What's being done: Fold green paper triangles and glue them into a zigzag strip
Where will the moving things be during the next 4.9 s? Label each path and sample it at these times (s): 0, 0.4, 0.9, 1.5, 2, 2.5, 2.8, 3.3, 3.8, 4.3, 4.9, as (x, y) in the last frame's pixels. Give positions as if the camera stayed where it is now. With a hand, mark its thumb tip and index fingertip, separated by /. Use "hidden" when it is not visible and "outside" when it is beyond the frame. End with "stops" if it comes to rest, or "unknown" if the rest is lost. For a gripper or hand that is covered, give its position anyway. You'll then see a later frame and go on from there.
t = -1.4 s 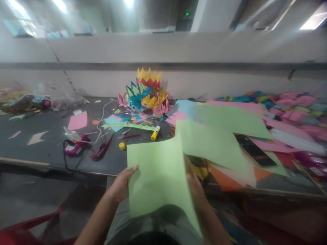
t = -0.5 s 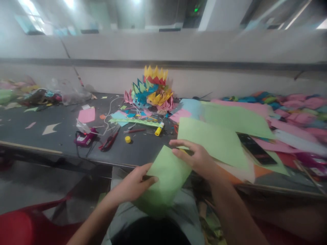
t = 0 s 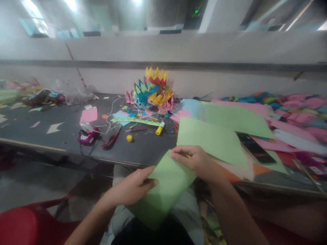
light green paper sheet: (163, 186) (170, 171) (168, 172) (156, 155) (154, 146) (152, 146) (153, 145) (154, 147) (152, 147) stops
left hand: (157, 182)/(166, 171) (149, 172)/(152, 166) (145, 165)/(145, 163) (137, 144)/(138, 145) (143, 136)/(144, 135) (149, 158)/(148, 138) (149, 159)/(149, 138) (148, 160)/(149, 138) (145, 160)/(146, 138) (128, 159)/(132, 138) (150, 168)/(155, 161)
right hand: (170, 154)/(168, 157) (188, 145)/(187, 147) (189, 150)/(190, 151) (171, 141)/(171, 143) (167, 136)/(168, 137) (162, 141)/(162, 140) (151, 163)/(150, 159) (176, 165)/(173, 160) (173, 164)/(175, 167) (173, 164)/(174, 168) (181, 165)/(177, 164)

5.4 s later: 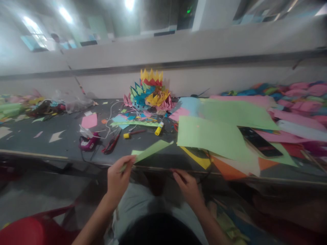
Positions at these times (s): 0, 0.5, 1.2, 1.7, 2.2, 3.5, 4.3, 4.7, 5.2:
light green paper sheet: (149, 151) (147, 169) (151, 180) (154, 179) (154, 179) (155, 168) (154, 169) (154, 170) (155, 173)
left hand: (133, 161)/(135, 157) (128, 160)/(127, 156) (142, 176)/(144, 173) (144, 176)/(146, 174) (144, 177)/(147, 174) (135, 147)/(134, 150) (126, 147)/(125, 147) (126, 148)/(125, 147) (126, 150)/(125, 150)
right hand: (175, 173)/(171, 170) (164, 164)/(161, 156) (169, 163)/(165, 160) (172, 160)/(168, 160) (171, 161)/(169, 162) (181, 169)/(182, 172) (188, 168)/(189, 170) stops

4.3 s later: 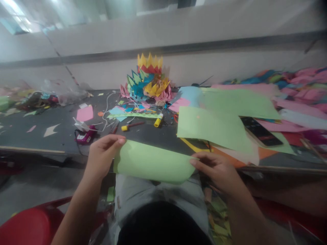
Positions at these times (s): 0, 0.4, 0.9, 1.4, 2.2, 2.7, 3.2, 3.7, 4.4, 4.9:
light green paper sheet: (154, 162) (154, 163) (155, 165) (153, 149) (150, 138) stops
left hand: (124, 140)/(123, 140) (124, 141)/(123, 140) (124, 143)/(123, 143) (130, 137)/(130, 139) (141, 129)/(144, 129) (149, 141)/(151, 133) (146, 151)/(151, 131) stops
right hand: (190, 160)/(190, 161) (190, 160)/(189, 161) (188, 159)/(187, 161) (168, 132)/(168, 133) (163, 125)/(163, 125) (163, 125)/(164, 125) (150, 153)/(151, 152) (160, 151)/(163, 155) (161, 149)/(159, 147) (151, 151)/(154, 154)

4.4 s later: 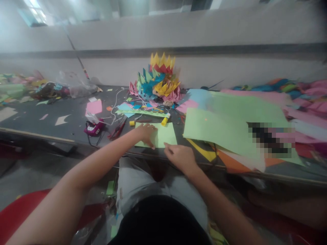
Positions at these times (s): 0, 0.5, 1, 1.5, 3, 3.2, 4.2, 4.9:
left hand: (152, 149)/(158, 130) (151, 148)/(157, 130) (135, 149)/(139, 129) (149, 157)/(149, 142) (159, 143)/(158, 143) (159, 140)/(156, 142) (157, 136)/(155, 139) (156, 136)/(155, 139)
right hand: (168, 147)/(166, 145) (157, 149)/(159, 152) (158, 148)/(160, 154) (157, 150)/(159, 153) (182, 150)/(181, 152) (181, 150)/(179, 151) (171, 134)/(171, 135) (180, 129)/(179, 131)

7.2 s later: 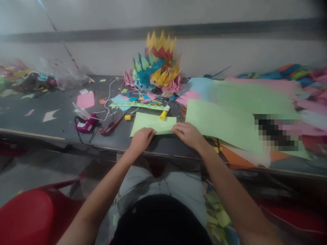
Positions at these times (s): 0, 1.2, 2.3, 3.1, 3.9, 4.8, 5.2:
right hand: (172, 129)/(171, 132) (177, 124)/(175, 126) (170, 133)/(170, 134) (181, 145)/(176, 142) (177, 148)/(170, 144) (174, 153)/(168, 147) (174, 153)/(167, 147)

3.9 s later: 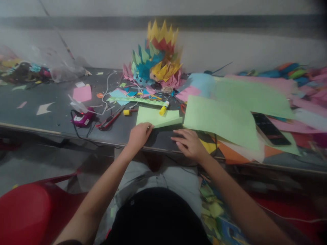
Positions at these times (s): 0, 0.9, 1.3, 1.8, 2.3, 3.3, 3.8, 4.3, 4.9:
right hand: (176, 143)/(169, 139) (173, 148)/(167, 143) (173, 148)/(166, 142) (169, 149)/(164, 139) (171, 142)/(166, 137) (180, 137)/(173, 139) (179, 139)/(172, 140) (176, 139)/(170, 138) (178, 135)/(169, 133)

